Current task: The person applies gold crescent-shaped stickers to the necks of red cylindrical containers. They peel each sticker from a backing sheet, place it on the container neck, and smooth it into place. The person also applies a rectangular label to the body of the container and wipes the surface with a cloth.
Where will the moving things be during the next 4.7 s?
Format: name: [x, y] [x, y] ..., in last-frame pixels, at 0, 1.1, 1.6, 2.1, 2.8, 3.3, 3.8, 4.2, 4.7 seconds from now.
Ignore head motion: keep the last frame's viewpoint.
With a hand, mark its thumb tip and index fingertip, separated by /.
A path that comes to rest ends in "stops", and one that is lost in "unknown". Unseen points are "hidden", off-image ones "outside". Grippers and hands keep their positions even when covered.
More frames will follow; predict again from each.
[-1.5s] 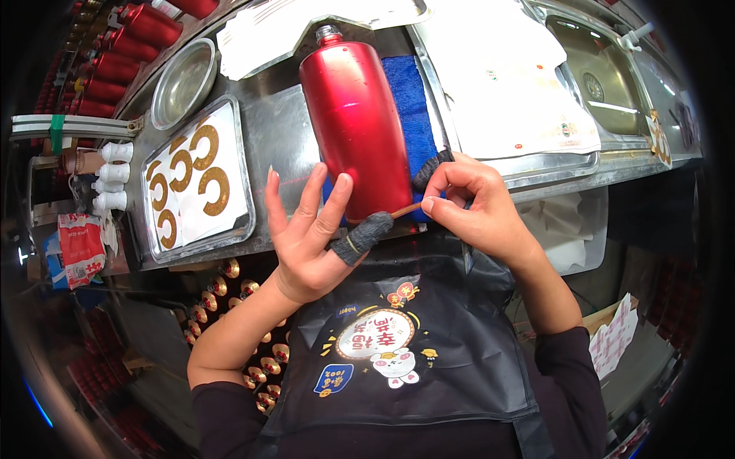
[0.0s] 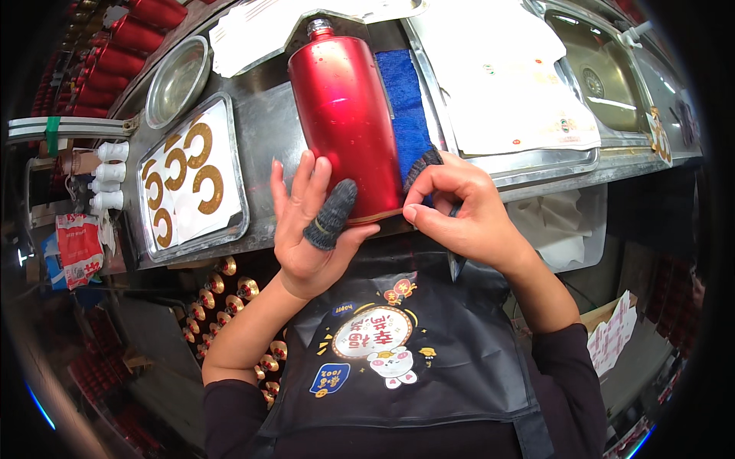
thin gold strip decal: [377, 217] [375, 218] [386, 214] [391, 209] hidden hidden [364, 202] [365, 206] [363, 197]
left hand: [364, 226]/[352, 187] [376, 222]/[350, 167] [355, 242]/[342, 209] [351, 241]/[345, 216] [340, 233]/[339, 211] [369, 217]/[371, 203] [336, 206]/[305, 157] [339, 203]/[329, 147] [332, 199]/[295, 153]
right hand: [413, 213]/[418, 210] [419, 205]/[426, 201] [362, 220]/[406, 157] [376, 219]/[405, 160] [378, 210]/[398, 161] [413, 202]/[404, 172] [368, 261]/[349, 236] [403, 243]/[399, 221] [347, 251]/[331, 231]

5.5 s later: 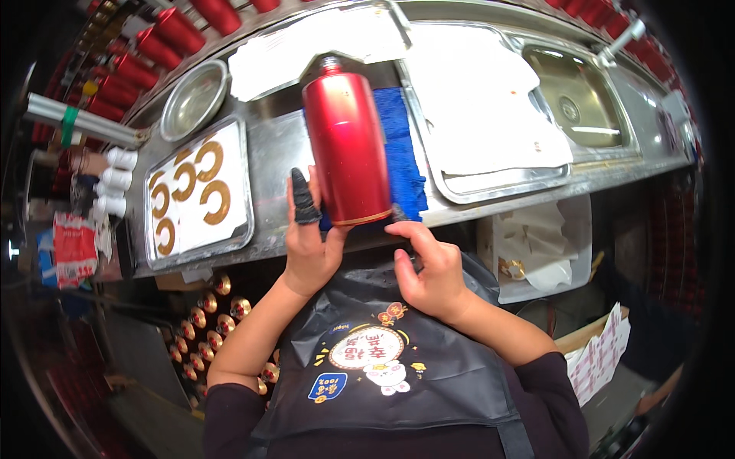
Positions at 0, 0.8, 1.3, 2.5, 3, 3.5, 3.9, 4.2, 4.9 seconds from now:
red bottle: [347, 146] [347, 151] [347, 151] [342, 154] [350, 147] [336, 135] stops
gold-lettered label decal: [530, 126] [530, 126] [515, 134] [563, 116] [570, 86] [470, 110] [409, 162] [358, 151] [353, 146]
dark blue squeegee card: hidden hidden [540, 162] [586, 136] [589, 125] [558, 167] [494, 181] hidden hidden
left hand: [346, 221]/[315, 176] [366, 227]/[306, 163] [363, 230]/[305, 165] [361, 232]/[306, 168] [387, 228]/[334, 159] [293, 215]/[285, 139] [362, 216]/[350, 160] [328, 204]/[307, 162] [354, 198]/[333, 129]
right hand: [402, 251]/[392, 228] [499, 170]/[495, 155] [522, 117]/[538, 117] [576, 108]/[577, 112] [587, 81]/[584, 74] [515, 92]/[503, 59] [439, 137]/[429, 108] [365, 116]/[356, 94] [381, 195]/[365, 124]

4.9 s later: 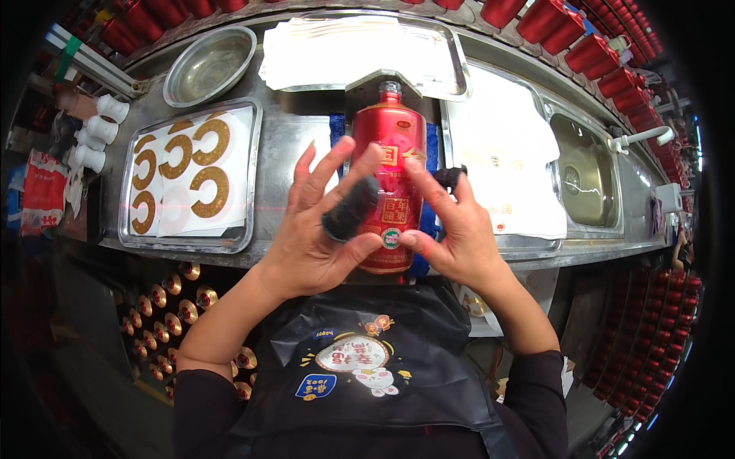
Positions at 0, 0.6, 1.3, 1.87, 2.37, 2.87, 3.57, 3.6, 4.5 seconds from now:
dark blue squeegee card: hidden [455, 251] hidden hidden hidden hidden hidden hidden [457, 270]
right hand: [402, 241]/[409, 168] [395, 212]/[401, 129] [414, 248]/[414, 168] [400, 241]/[406, 148] [402, 236]/[401, 151] [399, 236]/[401, 148] [401, 226]/[411, 141] [402, 225]/[411, 141] [406, 245]/[409, 157]

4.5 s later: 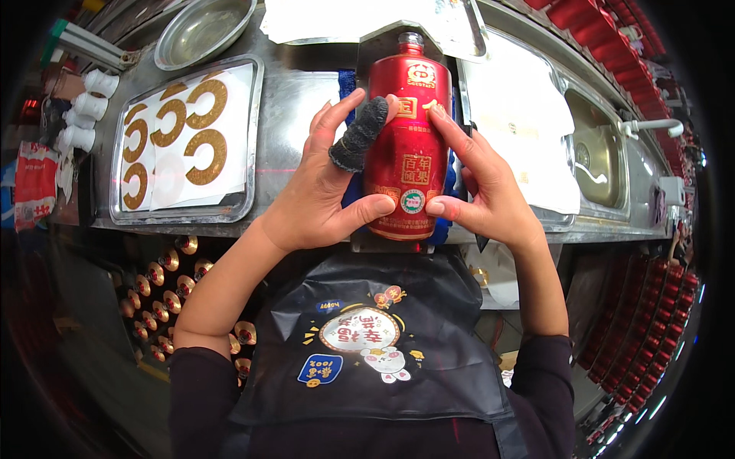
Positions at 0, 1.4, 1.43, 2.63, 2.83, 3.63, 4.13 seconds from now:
dark blue squeegee card: [482, 239] hidden hidden [526, 159] [489, 192] [414, 228] [441, 119]
left hand: [393, 208]/[392, 116] [397, 215]/[387, 108] [397, 216]/[386, 108] [389, 215]/[355, 100] [395, 224]/[351, 105] [370, 175]/[343, 91] [390, 119]/[363, 82]
right hand: [427, 209]/[430, 114] [429, 198]/[443, 105] [431, 197]/[443, 106] [546, 118]/[520, 107] [480, 194]/[495, 167] [423, 212]/[418, 199] [450, 100]/[464, 79]

